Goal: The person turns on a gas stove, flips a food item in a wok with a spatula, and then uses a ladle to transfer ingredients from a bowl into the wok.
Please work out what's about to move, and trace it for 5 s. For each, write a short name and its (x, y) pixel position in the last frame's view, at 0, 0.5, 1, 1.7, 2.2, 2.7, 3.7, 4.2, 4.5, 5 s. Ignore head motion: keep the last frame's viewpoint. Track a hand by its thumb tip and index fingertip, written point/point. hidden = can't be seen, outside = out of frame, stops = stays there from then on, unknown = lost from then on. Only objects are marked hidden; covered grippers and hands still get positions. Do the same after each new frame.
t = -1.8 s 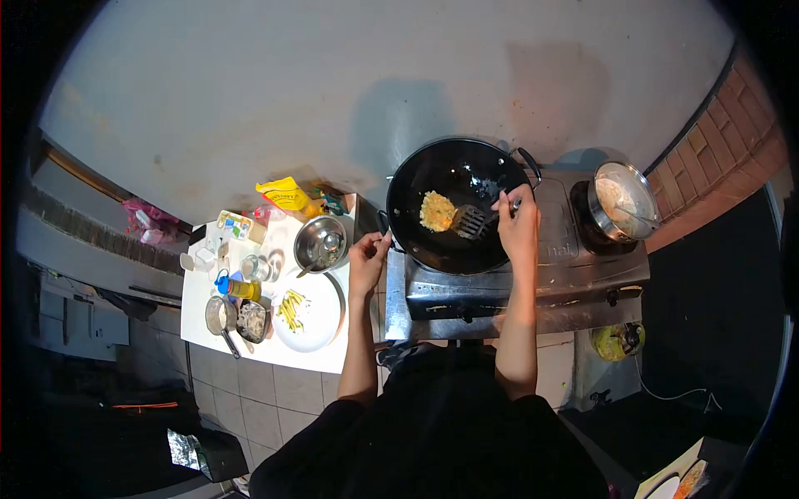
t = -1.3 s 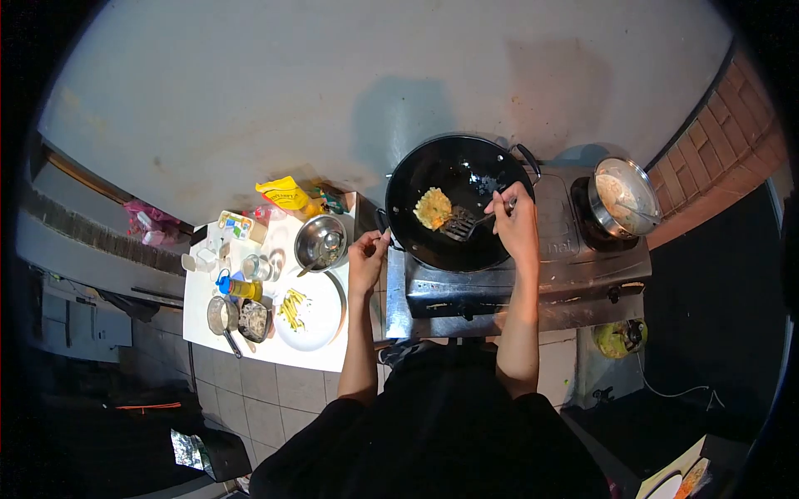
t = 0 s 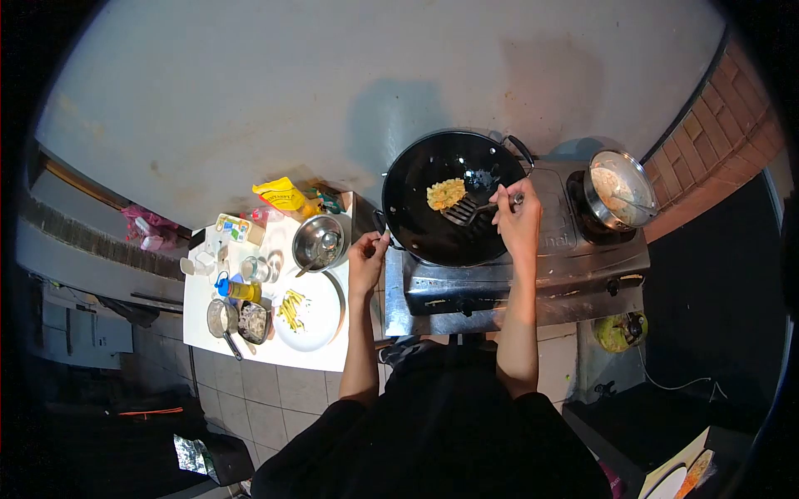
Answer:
black slotted spatula: (472, 210) (474, 206) (466, 194) (462, 185) (463, 185) (462, 181) (465, 197) (472, 199) stops
golden fritter: (446, 193) (448, 194) (440, 185) (436, 170) (438, 169) (436, 166) (445, 203) (454, 206) stops
right hand: (500, 184)/(507, 192) (501, 181)/(508, 187) (485, 178)/(492, 180) (481, 176)/(485, 176) (481, 177)/(484, 177) (480, 177)/(483, 176) (484, 179)/(487, 181) (487, 182)/(493, 182) (496, 183)/(503, 184) (496, 185)/(501, 186)

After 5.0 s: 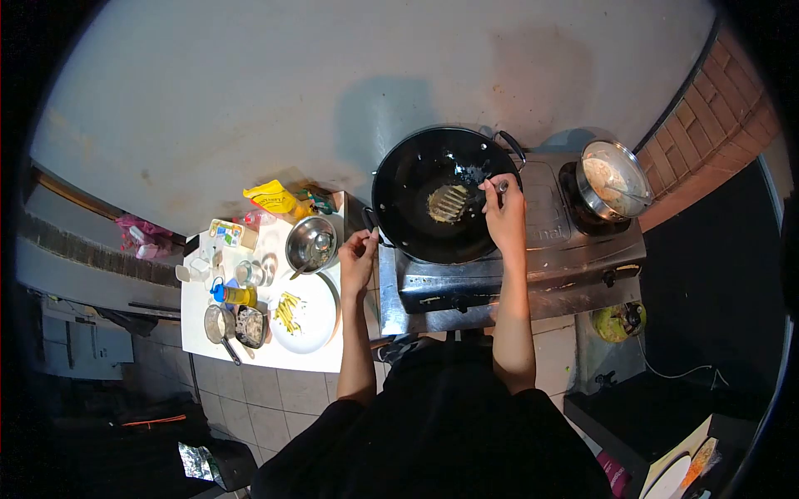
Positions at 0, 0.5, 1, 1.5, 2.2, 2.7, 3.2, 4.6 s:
black slotted spatula: (467, 198) (465, 195) (476, 192) (469, 204) (469, 205) (470, 205) (471, 200) (458, 215)
right hand: (486, 180)/(492, 181) (487, 177)/(488, 177) (500, 175)/(500, 178) (499, 182)/(498, 187) (498, 186)/(499, 187) (499, 189)/(501, 190) (504, 181)/(504, 185) (481, 214)/(478, 232)

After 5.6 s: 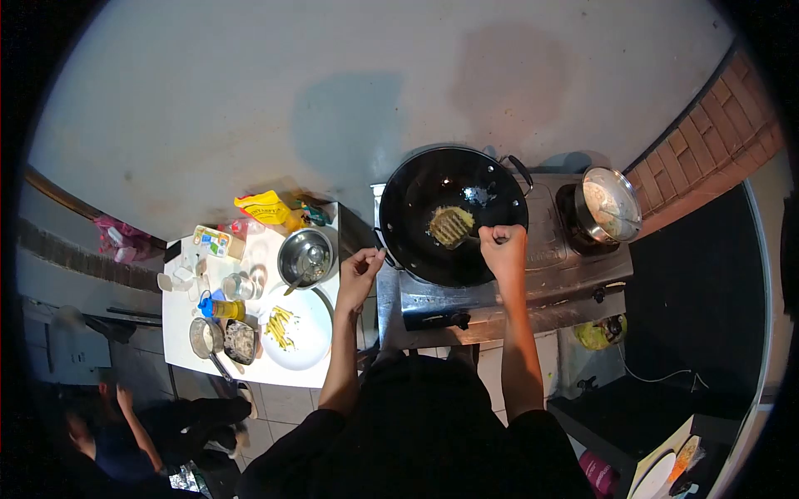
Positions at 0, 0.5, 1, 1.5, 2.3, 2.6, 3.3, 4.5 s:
black slotted spatula: (468, 235) (476, 230) (480, 232) (492, 227) (480, 227) (479, 227) (491, 234) (477, 229)
left hand: (385, 251)/(385, 253) (381, 248)/(383, 249) (386, 260)/(384, 255) (379, 264)/(379, 256) (385, 251)/(383, 251) (380, 266)/(369, 259) (377, 264)/(381, 264) (384, 251)/(380, 259)
right hand: (485, 224)/(493, 240) (490, 216)/(491, 225) (503, 218)/(496, 236) (515, 211)/(509, 229) (491, 210)/(495, 224) (490, 208)/(492, 222) (512, 219)/(507, 239) (495, 211)/(494, 230)

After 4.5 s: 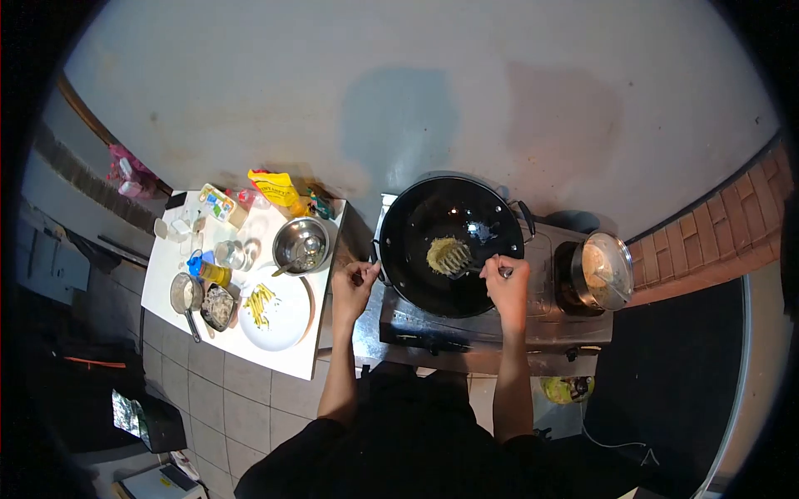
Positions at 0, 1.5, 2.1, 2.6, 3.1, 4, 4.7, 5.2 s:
black slotted spatula: (471, 264) (486, 278) (486, 277) (483, 273) (440, 269) (430, 276) (444, 273) (478, 273)
right hand: (493, 253)/(486, 270) (509, 277)/(504, 280) (515, 279)/(509, 277) (503, 295)/(495, 283) (472, 281)/(465, 280) (463, 273)/(459, 278) (489, 273)/(481, 276) (513, 267)/(506, 271)

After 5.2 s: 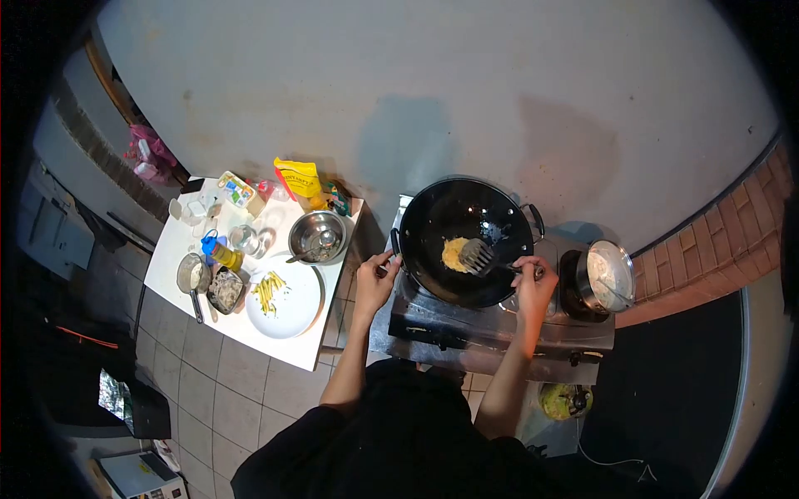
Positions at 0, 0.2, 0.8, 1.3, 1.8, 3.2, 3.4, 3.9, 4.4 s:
right hand: (524, 259)/(519, 261) (518, 259)/(511, 261) (500, 254)/(500, 270) (500, 251)/(495, 265) (512, 238)/(506, 253) (502, 261)/(502, 276) (501, 260)/(502, 274) (502, 254)/(505, 267) (503, 254)/(505, 269)

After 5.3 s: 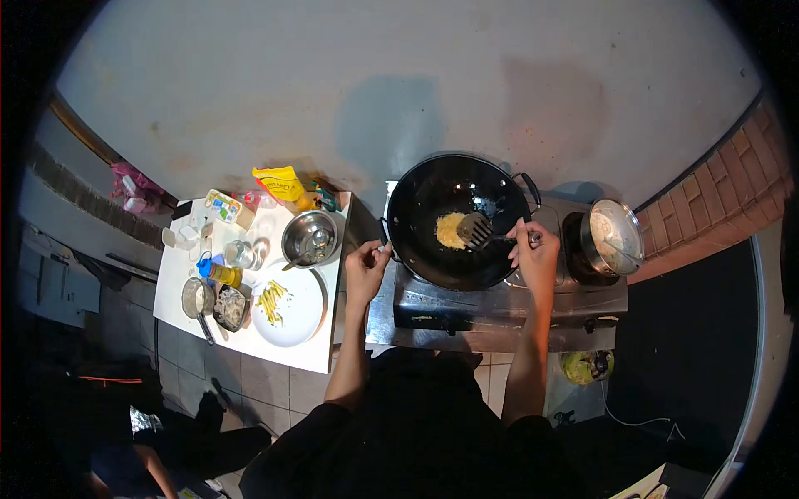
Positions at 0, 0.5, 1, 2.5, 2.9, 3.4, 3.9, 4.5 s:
black slotted spatula: (492, 236) (504, 231) (485, 238) (478, 232) (491, 235) (470, 202) (468, 230) (472, 238)
golden fritter: (453, 231) (453, 231) (436, 232) (443, 216) (456, 221) (435, 209) (449, 222) (455, 229)
right hand: (519, 218)/(513, 233) (508, 219)/(516, 229) (506, 212)/(509, 226) (507, 212)/(501, 227) (516, 213)/(510, 230) (496, 184)/(490, 201) (497, 217)/(488, 231) (494, 225)/(492, 237)

